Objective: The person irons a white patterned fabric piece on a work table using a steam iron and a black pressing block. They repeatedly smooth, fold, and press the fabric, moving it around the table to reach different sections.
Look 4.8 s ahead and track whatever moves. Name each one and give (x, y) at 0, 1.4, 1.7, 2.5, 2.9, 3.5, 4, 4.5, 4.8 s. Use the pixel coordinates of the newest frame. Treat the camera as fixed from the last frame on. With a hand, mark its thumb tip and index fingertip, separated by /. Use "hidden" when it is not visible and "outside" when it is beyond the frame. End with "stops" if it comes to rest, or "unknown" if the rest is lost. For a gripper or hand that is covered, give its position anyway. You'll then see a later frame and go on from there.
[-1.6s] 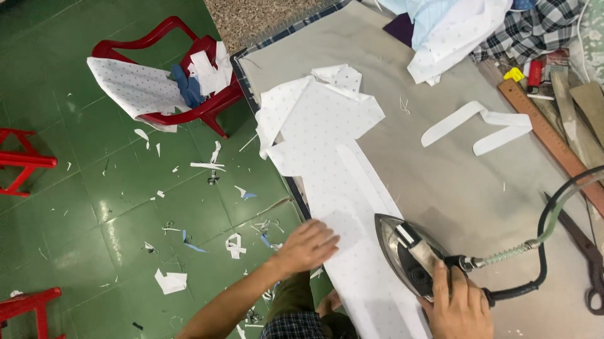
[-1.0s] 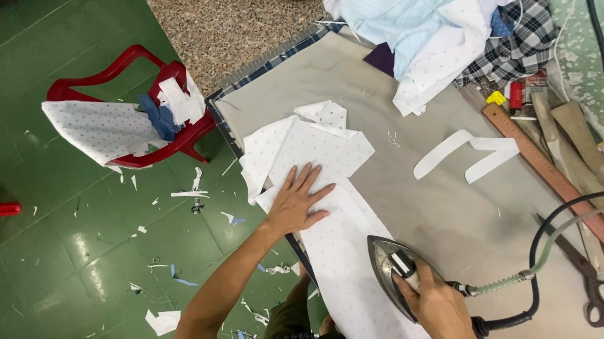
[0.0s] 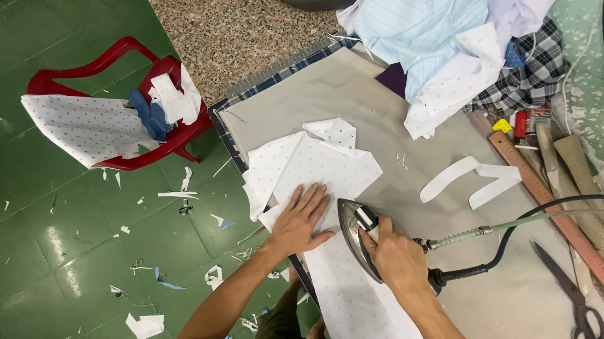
steam iron: (376, 241) (368, 240) (367, 241) (369, 242) (364, 232) (336, 200) (336, 206) (346, 226) (345, 226)
black pressing block: hidden outside outside (425, 337) stops
left hand: (336, 233)/(331, 195) outside outside outside (411, 337)/(403, 297) (406, 338)/(403, 290) outside/(402, 295) stops
right hand: (362, 233)/(385, 226) (355, 222)/(372, 206) (354, 223)/(373, 205) (355, 224)/(374, 211) (351, 214)/(376, 206) (323, 181)/(347, 171) (321, 179)/(342, 175) (332, 204)/(357, 197) (333, 204)/(358, 196)

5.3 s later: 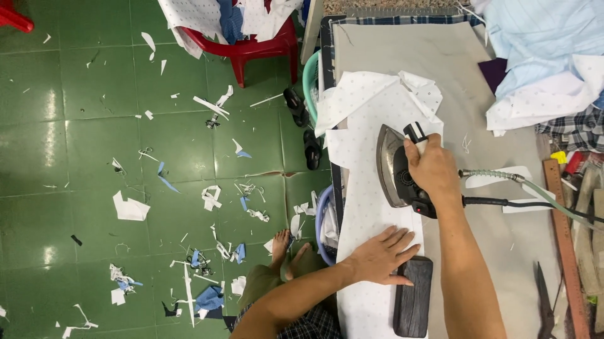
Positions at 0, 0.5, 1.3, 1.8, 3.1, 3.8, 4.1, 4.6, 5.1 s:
steam iron: (406, 168) (408, 173) (404, 171) (403, 155) (404, 152) (413, 154) (421, 159) (431, 259) outside
black pressing block: (412, 297) (412, 297) (410, 270) (410, 269) (409, 270) (368, 232) (347, 121) (393, 156) (398, 199)
left hand: (409, 286)/(417, 246) (411, 298)/(428, 259) (414, 262)/(431, 266) (398, 299)/(434, 274) (395, 288)/(435, 272) (359, 242)/(382, 221) (346, 132)/(365, 109) (386, 170)/(417, 172) (386, 210)/(425, 213)
right hand: (409, 141)/(427, 148) (414, 147)/(423, 141) (400, 145)/(418, 154) (401, 127)/(420, 135) (403, 125)/(421, 130) (400, 128)/(414, 138) (409, 135)/(421, 141) (424, 235)/(433, 244) (437, 319)/(442, 326)

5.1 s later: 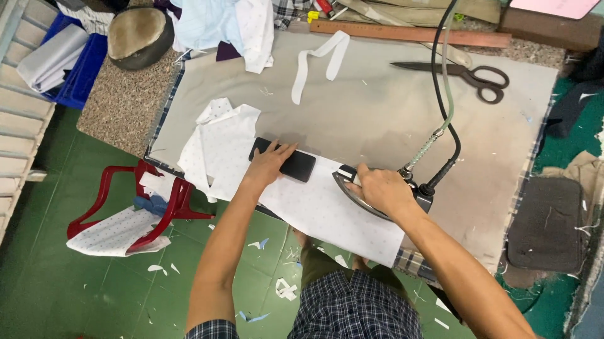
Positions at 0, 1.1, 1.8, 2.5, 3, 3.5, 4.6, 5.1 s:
steam iron: (377, 193) (384, 198) (384, 199) (383, 198) (368, 184) (305, 160) (293, 159) (365, 186)
black pressing block: (282, 160) (268, 158) (269, 158) (269, 158) (243, 146) (222, 138) (227, 140) (295, 159)
left hand: (280, 176)/(297, 145) (263, 175)/(277, 147) (264, 176)/(278, 146) (265, 176)/(278, 147) (243, 163)/(252, 133) (223, 155)/(232, 126) (229, 156)/(237, 128) (294, 175)/(307, 147)
right hand: (350, 188)/(366, 184) (353, 198)/(369, 183) (353, 198)/(370, 184) (353, 198)/(371, 187) (347, 186)/(366, 178) (288, 162)/(306, 155) (277, 161)/(294, 152) (345, 185)/(363, 178)

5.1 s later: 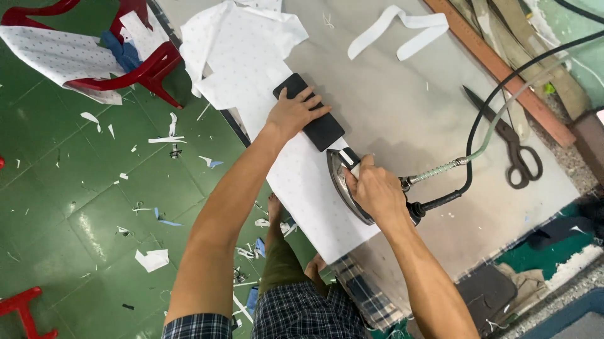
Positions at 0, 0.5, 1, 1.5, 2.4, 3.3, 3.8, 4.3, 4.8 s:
steam iron: (362, 186) (385, 216) (382, 214) (382, 214) (383, 218) (383, 218) (386, 222) (387, 227) (386, 228)
black pressing block: (309, 112) (326, 136) (302, 104) (302, 103) (302, 104) (302, 103) (285, 146) (298, 243) (324, 272)
left hand: (297, 127)/(328, 109) (310, 151)/(343, 133) (290, 122)/(319, 98) (290, 122)/(320, 97) (290, 120)/(320, 97) (291, 118)/(319, 97) (296, 162)/(272, 126) (272, 239)/(313, 234) (314, 262)/(336, 256)
right hand: (345, 173)/(365, 177) (366, 205)/(385, 208) (365, 203)/(385, 206) (366, 205)/(384, 205) (362, 208)/(385, 205) (360, 209)/(385, 204) (373, 207)/(382, 190) (371, 209)/(386, 199) (370, 210)/(387, 204)

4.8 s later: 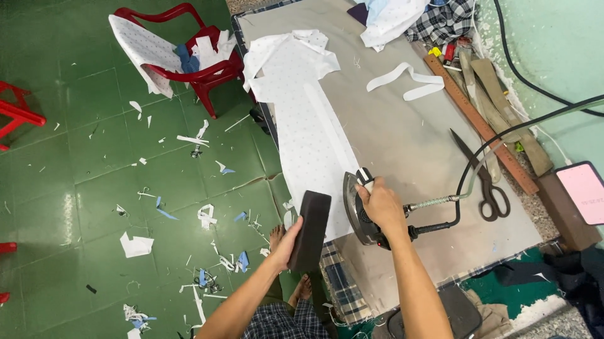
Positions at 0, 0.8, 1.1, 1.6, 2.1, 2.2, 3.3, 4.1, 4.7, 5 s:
steam iron: (369, 208) (353, 167) (349, 158) (342, 144) (342, 143) (342, 144) (337, 130) (335, 126) (334, 125) (332, 122)
black pressing block: (310, 232) (375, 253) (376, 244) (370, 227) (369, 221) (369, 222) (369, 219) (357, 197) (358, 198) (367, 221)
left hand: (305, 216)/(323, 225) (369, 285)/(397, 257) (366, 260)/(393, 254) (359, 237)/(386, 237) (364, 248)/(387, 229) (363, 248)/(387, 229) (362, 246)/(388, 225) (357, 200)/(361, 189) (349, 203)/(354, 185) (357, 251)/(384, 219)
right hand: (359, 187)/(374, 191) (345, 152)/(363, 160) (340, 145)/(359, 149) (334, 131)/(352, 134) (331, 130)/(353, 134) (334, 128)/(354, 136) (330, 114)/(348, 121) (327, 110)/(347, 118) (328, 108)/(345, 114) (327, 106)/(344, 113)

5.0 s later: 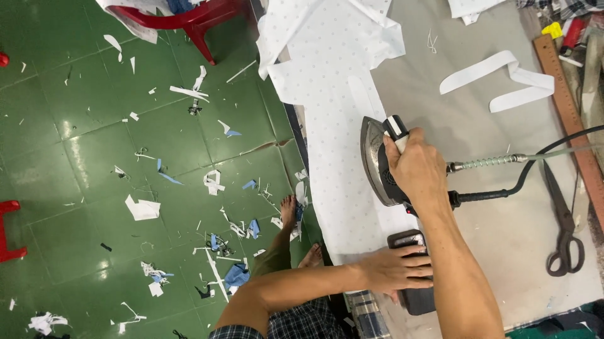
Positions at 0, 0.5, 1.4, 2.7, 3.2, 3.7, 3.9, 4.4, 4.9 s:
steam iron: (392, 162) (390, 162) (389, 142) (382, 118) (379, 118) (371, 98) (368, 90) stops
black pressing block: (412, 272) (407, 246) (409, 245) (404, 214) stops
left hand: (395, 304)/(437, 282) (392, 263)/(424, 256) (397, 273)/(425, 251) (400, 249)/(423, 221) (399, 247)/(423, 219) (400, 246)/(424, 218) (400, 246)/(425, 217) (400, 247)/(424, 218) (396, 249)/(425, 219)
right hand: (387, 138)/(410, 149) (386, 138)/(408, 149) (380, 116)/(402, 126) (372, 88)/(396, 96) (368, 87)/(396, 98) (360, 66)/(387, 72) (357, 55)/(386, 63) (358, 49)/(383, 58) (352, 58)/(384, 61)

